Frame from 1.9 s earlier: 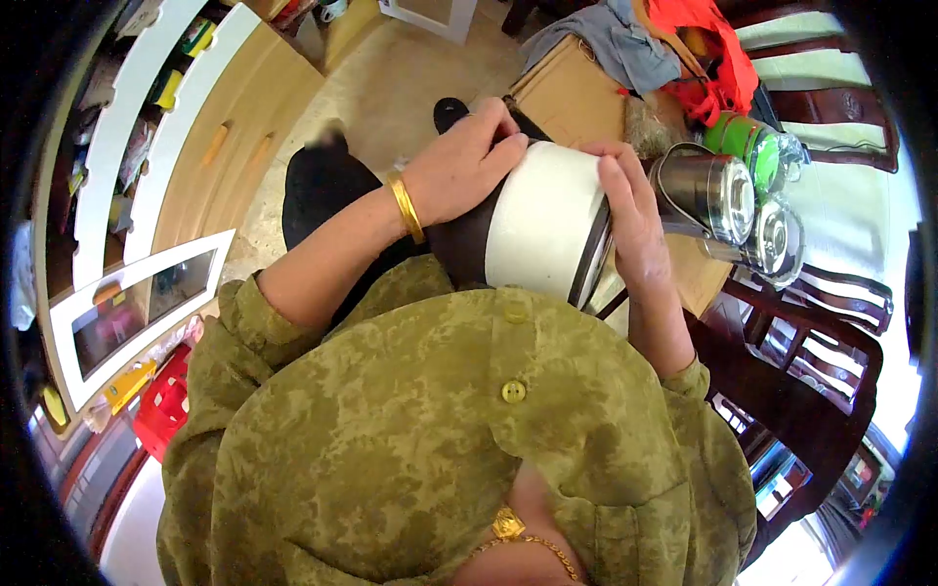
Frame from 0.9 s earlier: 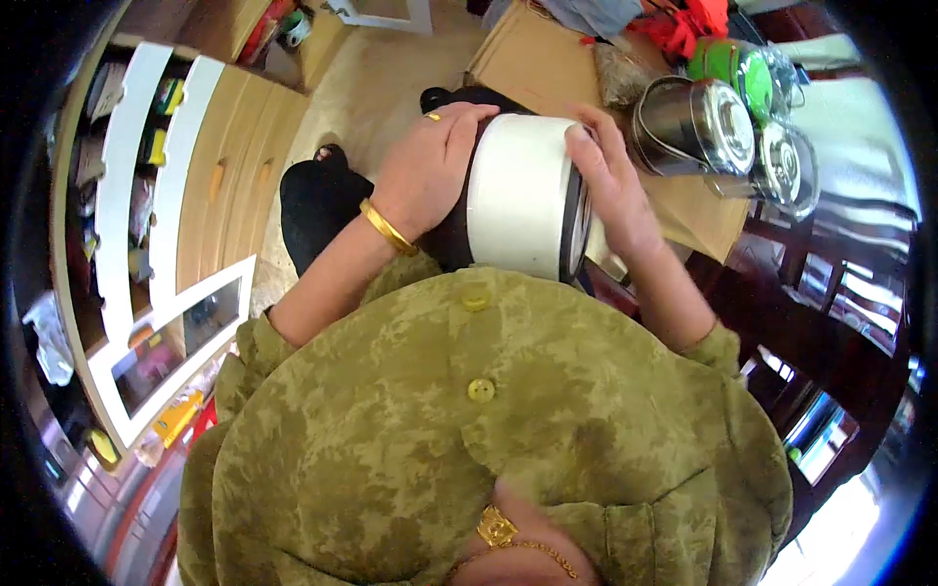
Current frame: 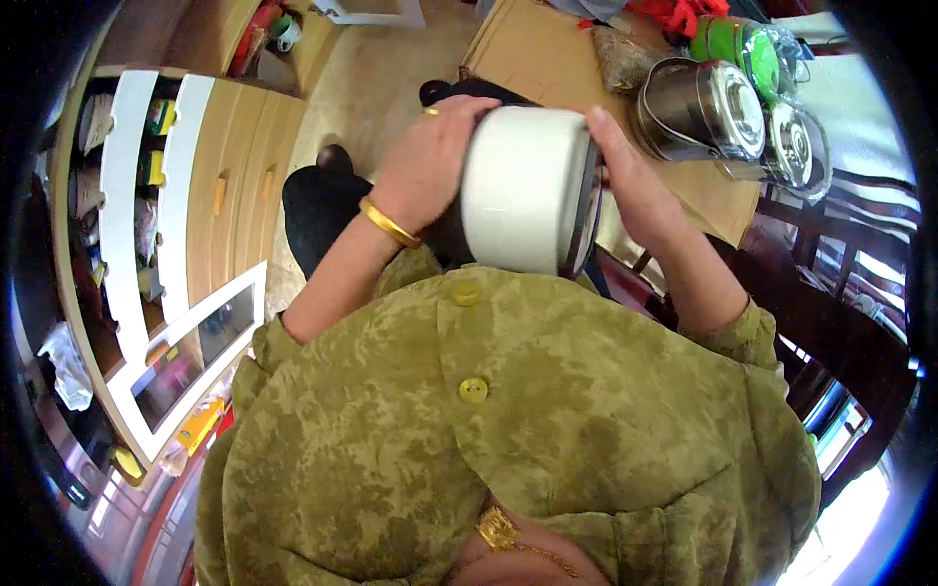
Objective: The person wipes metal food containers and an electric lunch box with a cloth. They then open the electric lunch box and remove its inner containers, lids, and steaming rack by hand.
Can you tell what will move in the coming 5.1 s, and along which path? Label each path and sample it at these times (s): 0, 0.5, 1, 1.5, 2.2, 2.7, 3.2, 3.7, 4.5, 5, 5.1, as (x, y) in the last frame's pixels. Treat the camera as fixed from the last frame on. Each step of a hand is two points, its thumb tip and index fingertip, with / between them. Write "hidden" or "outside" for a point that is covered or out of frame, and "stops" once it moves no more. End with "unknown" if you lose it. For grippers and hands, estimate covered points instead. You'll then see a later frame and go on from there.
white lunch box cover with dark handles: (528, 188) (479, 153) (530, 154) (547, 111) (576, 54) (570, 53) (574, 52) (580, 50) (572, 53) (521, 38) (500, 42)
dark brown electric lunch box base: (448, 231) (403, 239) (450, 211) (492, 188) (529, 110) (520, 103) (524, 107) (536, 112) (566, 100) (586, 93) (575, 80)
left hand: (468, 118)/(491, 110) (385, 126)/(407, 121) (450, 137)/(458, 126) (451, 75)/(482, 74) outside/(530, 9) (532, 7)/outside (553, 26)/outside (582, 27)/outside (583, 34)/outside (485, 13)/outside (464, 20)/outside
right hand: (597, 111)/(559, 122) (542, 153)/(556, 106) (575, 161)/(599, 109) (583, 95)/(595, 60) (592, 34)/(622, 22) (588, 32)/(616, 15) (586, 30)/(615, 20) (620, 40)/(627, 21) (644, 68)/(615, 57) (602, 72)/(615, 46) (625, 62)/(592, 51)

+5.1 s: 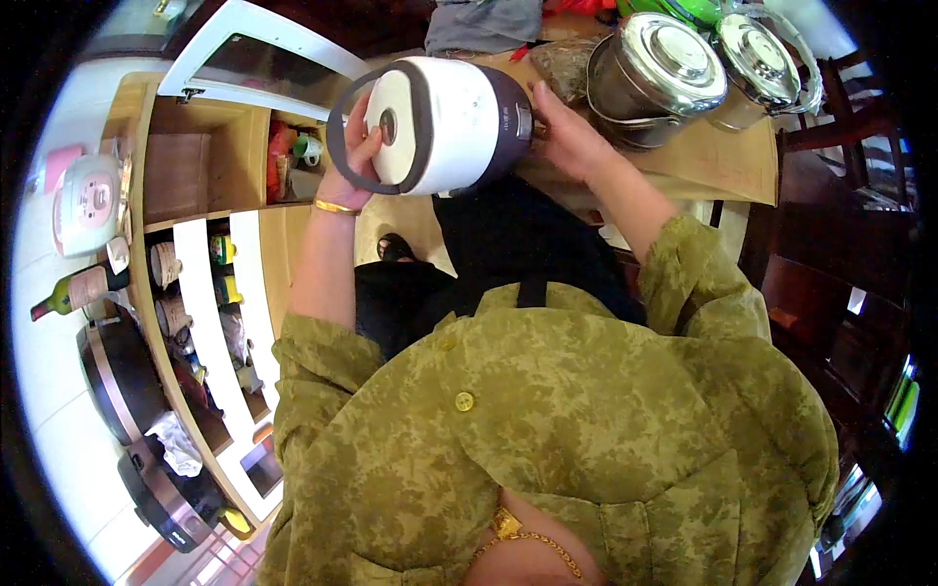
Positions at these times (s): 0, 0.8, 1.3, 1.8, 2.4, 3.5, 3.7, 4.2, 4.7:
white lunch box cover with dark handles: (428, 126) (402, 145) (419, 127) (420, 122) (418, 127) (494, 100) (492, 104) (479, 126) (464, 63)
dark brown electric lunch box base: (509, 123) (475, 124) (498, 118) (499, 117) (494, 119) (499, 175) (489, 177) (482, 193) (436, 150)
left hand: (384, 128)/(380, 91) (364, 158)/(362, 121) (354, 118)/(374, 96) (356, 115)/(382, 91) (357, 118)/(380, 94) (458, 82)/(441, 59) (441, 86)/(439, 68) (420, 117)/(421, 97) (394, 173)/(450, 157)
right hand: (534, 82)/(519, 82) (493, 108)/(478, 113) (512, 107)/(497, 111) (513, 112)/(499, 111) (511, 113)/(495, 114) (544, 68)/(535, 49) (527, 62)/(519, 57) (463, 84)/(468, 84) outside

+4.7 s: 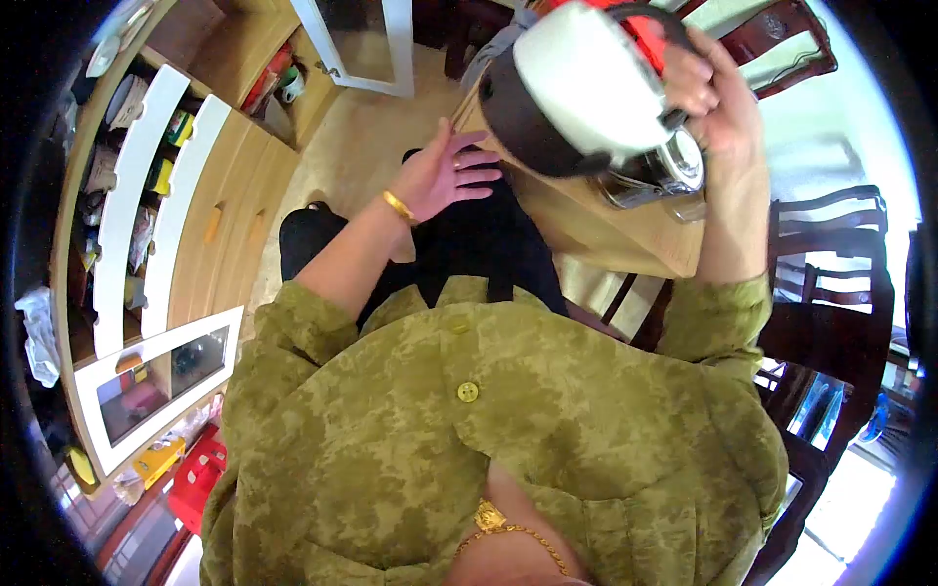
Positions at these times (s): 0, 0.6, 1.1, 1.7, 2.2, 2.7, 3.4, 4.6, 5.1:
white lunch box cover with dark handles: (594, 81) (692, 13) (730, 46) (759, 109) (777, 217) (707, 254) (688, 235) (575, 179) (525, 118)
dark brown electric lunch box base: (525, 120) (639, 39) (681, 69) (717, 132) (720, 221) (663, 250) (646, 235) (510, 209) (485, 153)
left hand: (448, 122)/(485, 139) (384, 206)/(401, 206) (396, 239)/(403, 233) (403, 243)/(405, 237) (408, 238)/(412, 232) (408, 239)/(414, 234) (410, 242)/(414, 235) (406, 219)/(413, 209) (491, 139)/(469, 94)

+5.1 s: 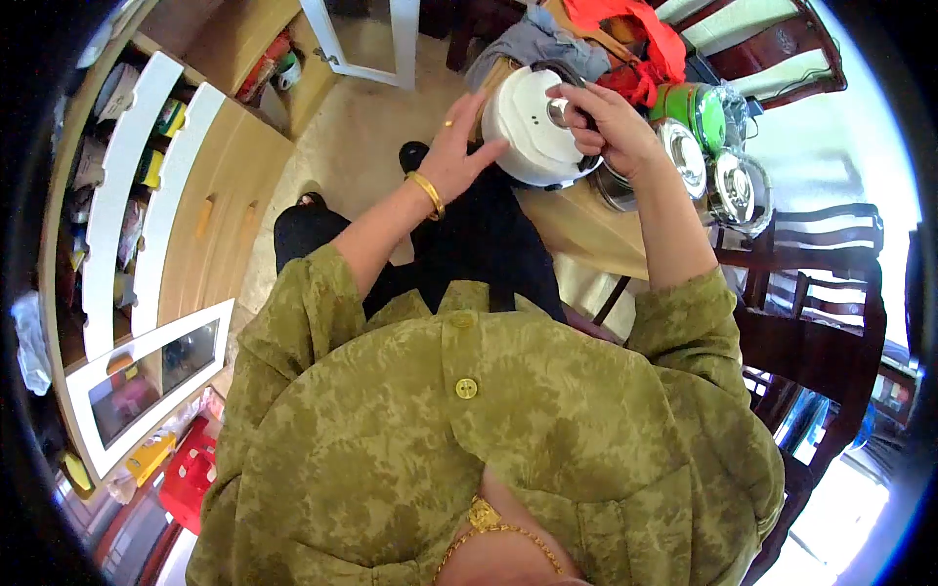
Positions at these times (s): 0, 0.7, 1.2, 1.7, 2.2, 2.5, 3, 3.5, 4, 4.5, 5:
white lunch box cover with dark handles: (539, 125) (552, 130) (547, 134) (555, 124) (547, 117) (556, 116) (563, 125) (558, 190) (534, 221) (543, 243) (530, 244)
dark brown electric lunch box base: (495, 158) (517, 175) (510, 169) (512, 163) (514, 164) (510, 151) (506, 146) (478, 198) (456, 221) (470, 220) (467, 211)
left hand: (502, 144)/(481, 94) (569, 93)/(532, 65) (579, 75)/(535, 52) (521, 87)/(518, 59) (492, 115)/(487, 102) (491, 145)/(489, 128) (493, 141)/(476, 120) (484, 255)/(436, 154) (480, 259)/(454, 175) (485, 274)/(477, 210) (480, 271)/(460, 214)
right hand: (566, 87)/(550, 99) (595, 82)/(562, 90) (585, 81)/(566, 90) (590, 74)/(583, 76) (568, 85)/(602, 77) (594, 76)/(587, 100) (608, 89)/(589, 109) (595, 123)/(559, 131) (589, 142)/(554, 145) (600, 170)/(552, 169) (585, 171)/(544, 170)

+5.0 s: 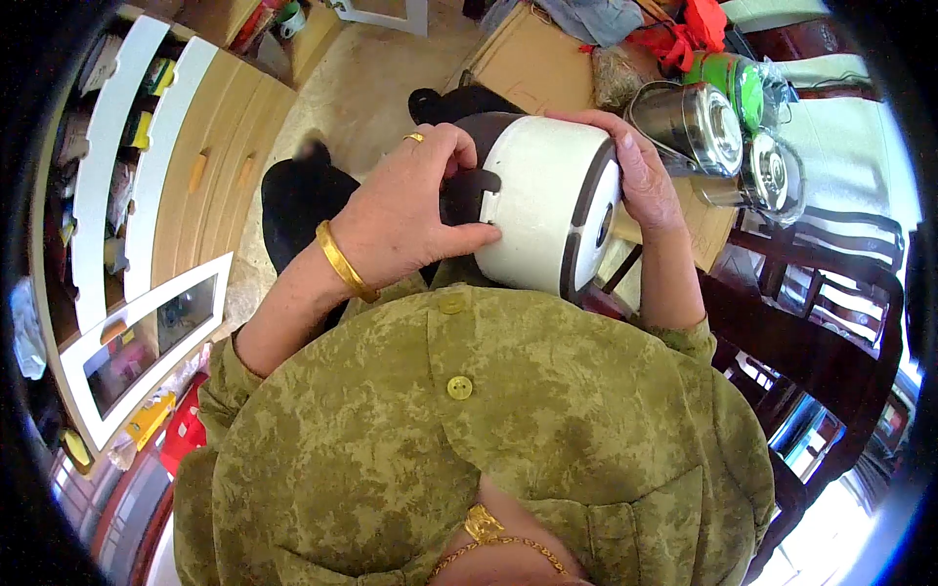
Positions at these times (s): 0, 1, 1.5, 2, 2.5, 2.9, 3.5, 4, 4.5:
white lunch box cover with dark handles: (545, 205) (561, 209) (584, 217) (552, 255) (549, 249) (535, 178) (459, 193) (455, 193) (465, 162)
dark brown electric lunch box base: (472, 161) (483, 162) (505, 184) (478, 186) (467, 189) (450, 173) (391, 152) (384, 152) (357, 143)
left hand: (484, 234)/(463, 164) (496, 238)/(498, 162) (516, 240)/(521, 132) (503, 217)/(509, 119) (496, 208)/(494, 111) (462, 187)/(464, 105) (408, 184)/(397, 170) (404, 174)/(407, 176) (374, 136)/(381, 128)
right hand: (617, 126)/(568, 121) (638, 124)/(574, 122) (635, 143)/(601, 134) (506, 203)/(496, 158) (486, 156)/(485, 153) (576, 135)/(580, 90) (459, 241)/(459, 123) (456, 240)/(453, 125) (516, 151)/(537, 93)

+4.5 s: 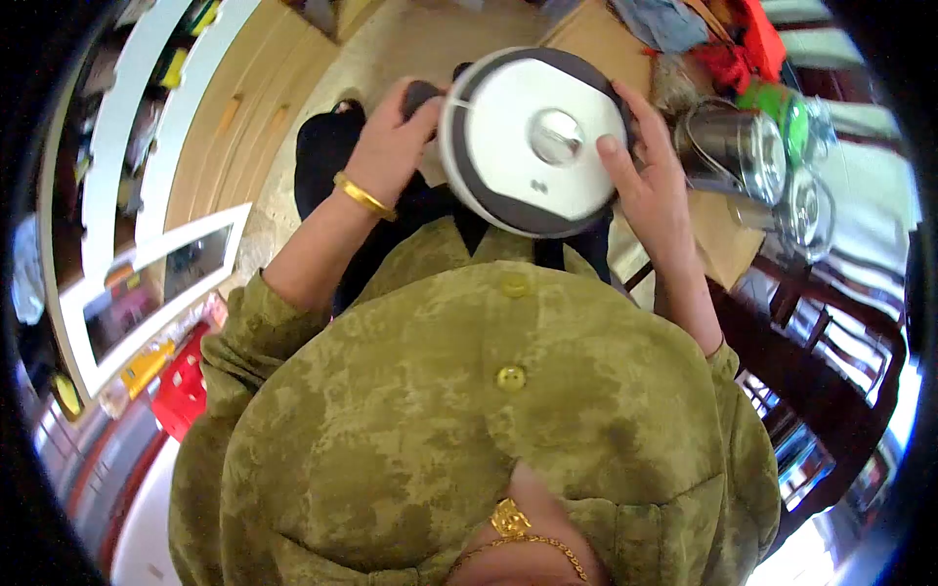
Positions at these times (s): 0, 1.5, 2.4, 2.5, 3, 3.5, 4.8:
white lunch box cover with dark handles: (536, 142) (593, 135) (629, 201) (625, 207) (635, 227) (608, 195) (640, 233)
dark brown electric lunch box base: (425, 103) hidden (555, 167) (558, 167) (582, 164) (524, 156) (512, 153)
left hand: (444, 99)/(449, 92) (569, 107)/(536, 62) (583, 180)/(573, 116) (583, 172)/(573, 113) (602, 167)/(577, 108) (551, 93)/(551, 89) (500, 125)/(505, 93)
right hand: (593, 142)/(617, 89) (663, 109)/(682, 79) (687, 123)/(656, 111) (684, 146)/(667, 126) (682, 199)/(681, 168) (610, 230)/(639, 145) (660, 289)/(705, 203)

